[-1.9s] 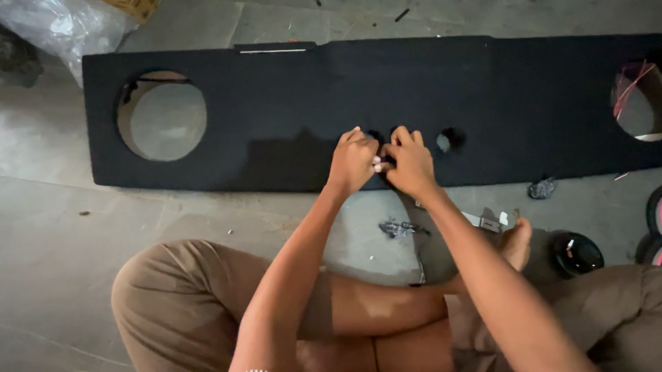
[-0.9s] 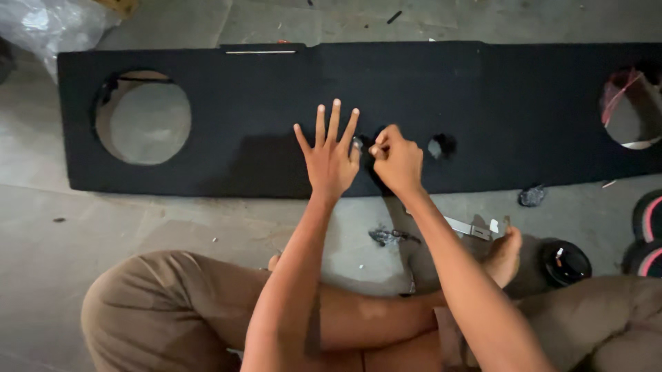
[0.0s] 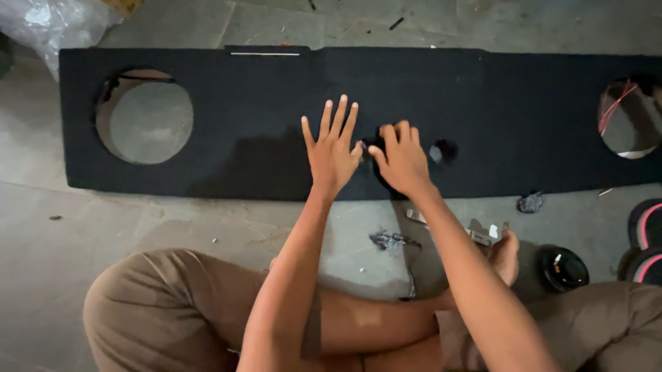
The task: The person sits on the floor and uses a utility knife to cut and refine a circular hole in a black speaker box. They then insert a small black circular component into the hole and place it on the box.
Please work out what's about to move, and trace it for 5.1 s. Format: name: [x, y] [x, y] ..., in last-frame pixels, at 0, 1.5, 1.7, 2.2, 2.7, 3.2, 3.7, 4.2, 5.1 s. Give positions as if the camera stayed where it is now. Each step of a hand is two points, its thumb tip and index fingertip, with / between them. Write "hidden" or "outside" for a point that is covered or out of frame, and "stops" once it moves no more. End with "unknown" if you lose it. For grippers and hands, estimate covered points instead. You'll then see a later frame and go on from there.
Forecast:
small round black tweeter: [563, 269] [563, 269] [563, 269] [563, 269] [563, 269] [563, 269] [563, 269] [563, 269] [494, 185]
left hand: [359, 145]/[354, 105] [364, 171]/[331, 104] [365, 173]/[335, 106] [366, 161]/[344, 109] [359, 142]/[321, 100] [382, 155]/[354, 109] [373, 149]/[361, 117] [377, 145]/[374, 120] [392, 162]/[378, 165]
right hand: [372, 150]/[382, 132] [372, 161]/[375, 157] [375, 164]/[393, 143] [379, 155]/[396, 142] [389, 147]/[411, 125] [384, 151]/[411, 123] [387, 169]/[404, 122] [430, 162]/[437, 154] [474, 186]/[463, 165]

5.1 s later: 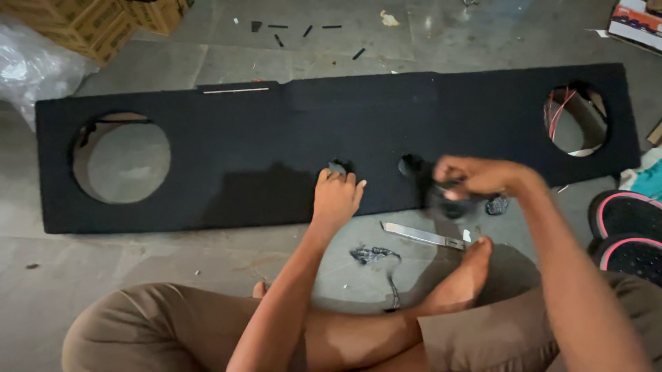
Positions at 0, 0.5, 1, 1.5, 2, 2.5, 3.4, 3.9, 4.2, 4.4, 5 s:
small round black tweeter: [453, 198] [363, 157] [346, 164] [348, 167] [347, 161] [345, 162] [353, 161] [348, 165] [347, 164] [348, 164] [345, 172]
left hand: [363, 183]/[349, 187] [329, 147]/[336, 155] [323, 150]/[343, 152] [326, 149]/[345, 151] [333, 154]/[333, 166] [329, 152]/[334, 159] [341, 157]/[343, 175] [341, 159]/[352, 180] [337, 160]/[353, 182] [338, 160]/[355, 182] [325, 171]/[326, 170]
right hand: [441, 200]/[429, 181] [380, 154]/[379, 145] [373, 164]/[370, 150] [366, 169]/[365, 166] [368, 166]/[369, 167] [361, 172]/[362, 169] [368, 162]/[369, 166] [364, 170]/[357, 163] [357, 173]/[353, 155] [355, 181]/[355, 155] [343, 194]/[361, 160]

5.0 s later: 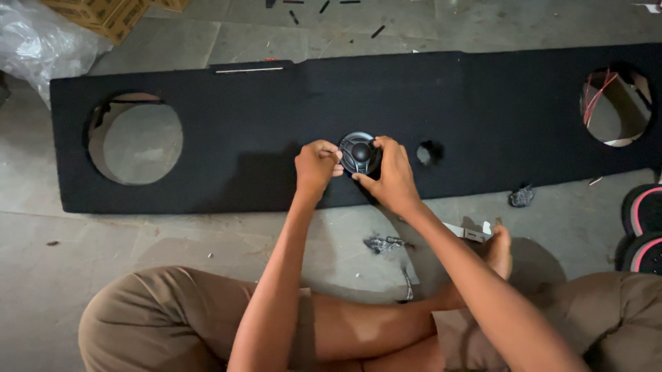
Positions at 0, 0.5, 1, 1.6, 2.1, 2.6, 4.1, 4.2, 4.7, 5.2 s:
small round black tweeter: [359, 153] [356, 154] [356, 156] [358, 154] [355, 155] [363, 153] hidden hidden hidden [459, 164]
left hand: [337, 152]/[339, 151] [335, 158]/[334, 143] [333, 159]/[340, 141] [358, 175]/[349, 138] [350, 175]/[346, 138] [346, 171]/[343, 137] outside outside outside outside
right hand: [356, 177]/[376, 140] [352, 179]/[373, 135] [351, 183]/[370, 137] [357, 176]/[368, 136] [351, 183]/[367, 136] [375, 164]/[389, 128] outside outside outside outside

